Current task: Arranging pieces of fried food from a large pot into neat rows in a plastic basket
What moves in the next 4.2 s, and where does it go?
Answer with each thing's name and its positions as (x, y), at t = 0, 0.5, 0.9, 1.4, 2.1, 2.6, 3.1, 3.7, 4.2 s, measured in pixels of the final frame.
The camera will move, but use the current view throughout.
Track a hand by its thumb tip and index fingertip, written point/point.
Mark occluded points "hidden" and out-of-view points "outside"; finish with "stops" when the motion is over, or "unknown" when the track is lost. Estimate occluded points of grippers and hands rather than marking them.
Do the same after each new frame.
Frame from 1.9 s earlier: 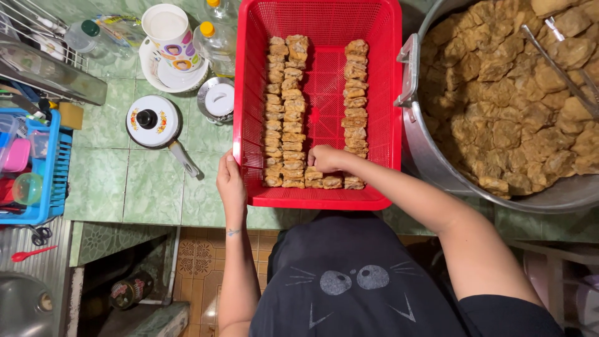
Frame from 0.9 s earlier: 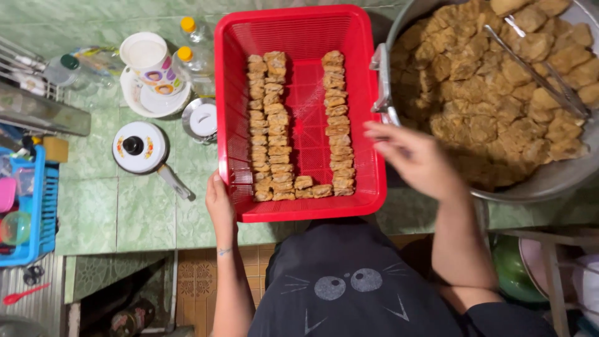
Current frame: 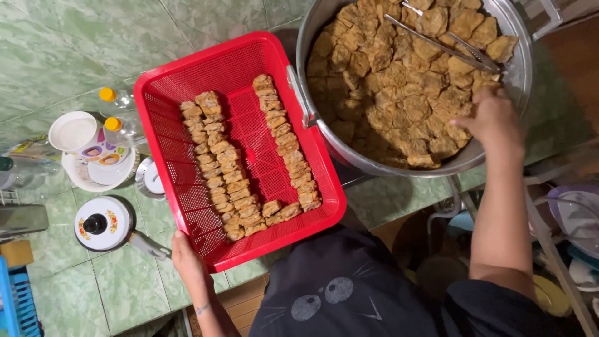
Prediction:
fried tofu piece: (478, 106) (465, 99) (408, 112) (318, 140) (266, 158) (244, 175) (261, 192) (265, 202) (265, 203)
left hand: (178, 234)/(191, 233) (177, 234)/(189, 246) (175, 235)/(190, 243) (176, 234)/(188, 229) (177, 234)/(186, 227) stops
right hand: (448, 122)/(474, 106) (465, 103)/(471, 83) (410, 125)/(416, 99) (314, 152)/(323, 132) (282, 180)/(274, 157) (251, 183)/(244, 163) (268, 198)/(268, 187) (267, 203)/(263, 203) (269, 202)/(264, 204)

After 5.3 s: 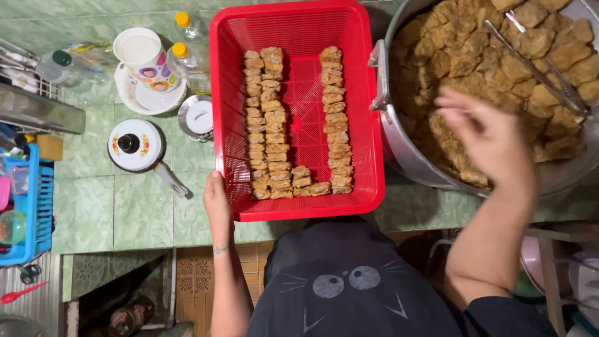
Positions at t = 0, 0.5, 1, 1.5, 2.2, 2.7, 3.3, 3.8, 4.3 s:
fried tofu piece: hidden (437, 100) (427, 107) (429, 111) (388, 128) (379, 127) (357, 121) (307, 142) (299, 156)
right hand: (449, 113)/(440, 100) (430, 110)/(431, 95) (420, 119)/(431, 102) (432, 127)/(443, 95) (385, 145)/(404, 127) (378, 140)/(392, 117) (357, 133)/(363, 106) (311, 154)/(303, 148) (309, 160)/(296, 154)

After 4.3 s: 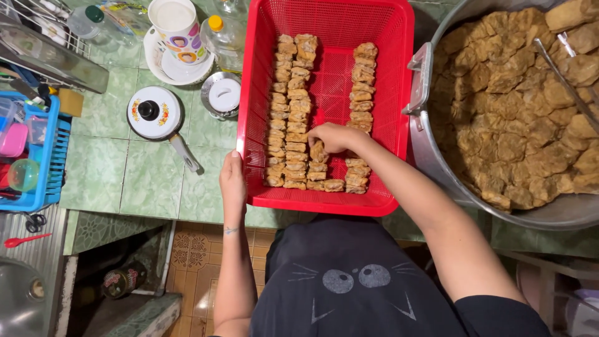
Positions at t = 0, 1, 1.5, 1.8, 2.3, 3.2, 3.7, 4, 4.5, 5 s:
right hand: (326, 156)/(314, 148) (310, 157)/(315, 155) (315, 165)/(314, 150) (325, 158)/(320, 146) (332, 167)/(321, 157) (332, 162)/(320, 154) (331, 138)/(333, 144) (359, 165)/(363, 170) (385, 155)/(382, 148) (532, 142)/(538, 129)

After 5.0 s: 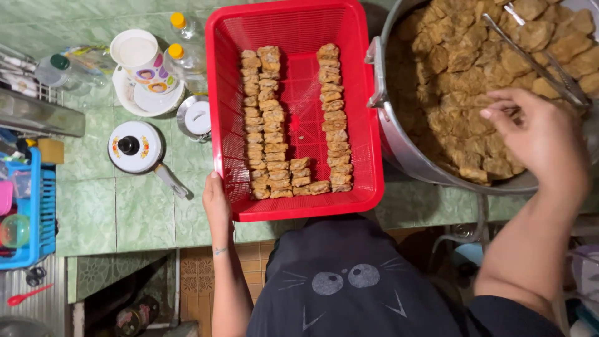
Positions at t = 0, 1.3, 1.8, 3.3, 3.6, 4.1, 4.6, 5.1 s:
fried tofu piece: hidden (470, 67) (388, 130) (339, 130) (336, 133) (331, 125) (326, 122) (303, 134)
right hand: (487, 112)/(490, 99) (465, 81)/(478, 65) (377, 144)/(399, 119) (337, 141)/(341, 120) (334, 143)/(338, 122) (337, 143)/(338, 121) (328, 136)/(336, 112) (303, 143)/(303, 135)

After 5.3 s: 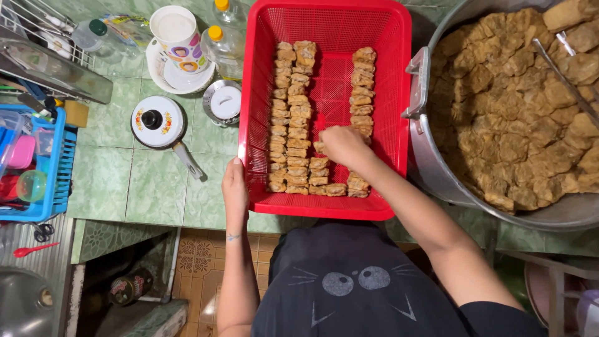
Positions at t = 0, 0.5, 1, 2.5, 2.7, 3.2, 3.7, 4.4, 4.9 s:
fried tofu piece: hidden hidden hidden hidden hidden hidden hidden (525, 40) (549, 33)
left hand: (235, 164)/(244, 160) (236, 162)/(245, 158) (236, 165)/(244, 162) (236, 162)/(245, 172) (236, 162)/(242, 177) (236, 161)/(243, 175) (237, 162)/(245, 175) (238, 163)/(241, 179) (238, 160)/(248, 171)
right hand: (327, 156)/(326, 149) (325, 159)/(319, 157) (326, 162)/(324, 161) (388, 167)/(389, 160) (387, 167)/(386, 160) (388, 168)/(387, 161) (543, 65)/(550, 60) (501, 62)/(510, 28) (541, 41)/(559, 24)

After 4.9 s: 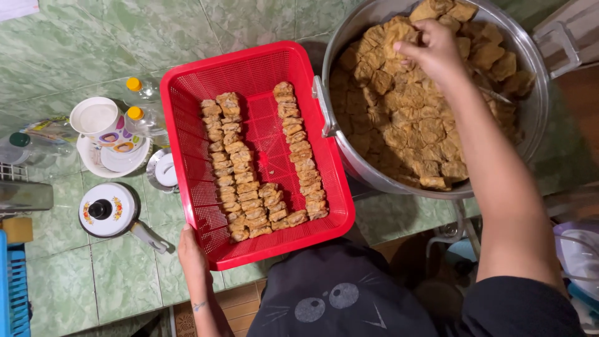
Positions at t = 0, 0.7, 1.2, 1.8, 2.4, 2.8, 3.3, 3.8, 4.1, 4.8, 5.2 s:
fried tofu piece: (401, 39) (362, 123) (330, 148) (320, 150) (307, 158) (302, 156) (265, 164) (261, 178) (264, 181) (263, 187) (265, 187)
left hand: (185, 226)/(198, 233) (182, 201)/(173, 191) (180, 204)/(178, 193) stops
right hand: (396, 47)/(406, 30) (369, 125)/(362, 118) (331, 158)/(337, 134) (318, 163)/(328, 140) (302, 168)/(316, 150) (295, 166)/(310, 148) (263, 176)/(258, 158) (274, 183)/(269, 178) (274, 185)/(266, 173) (261, 192)/(262, 189) (262, 181)/(261, 179)

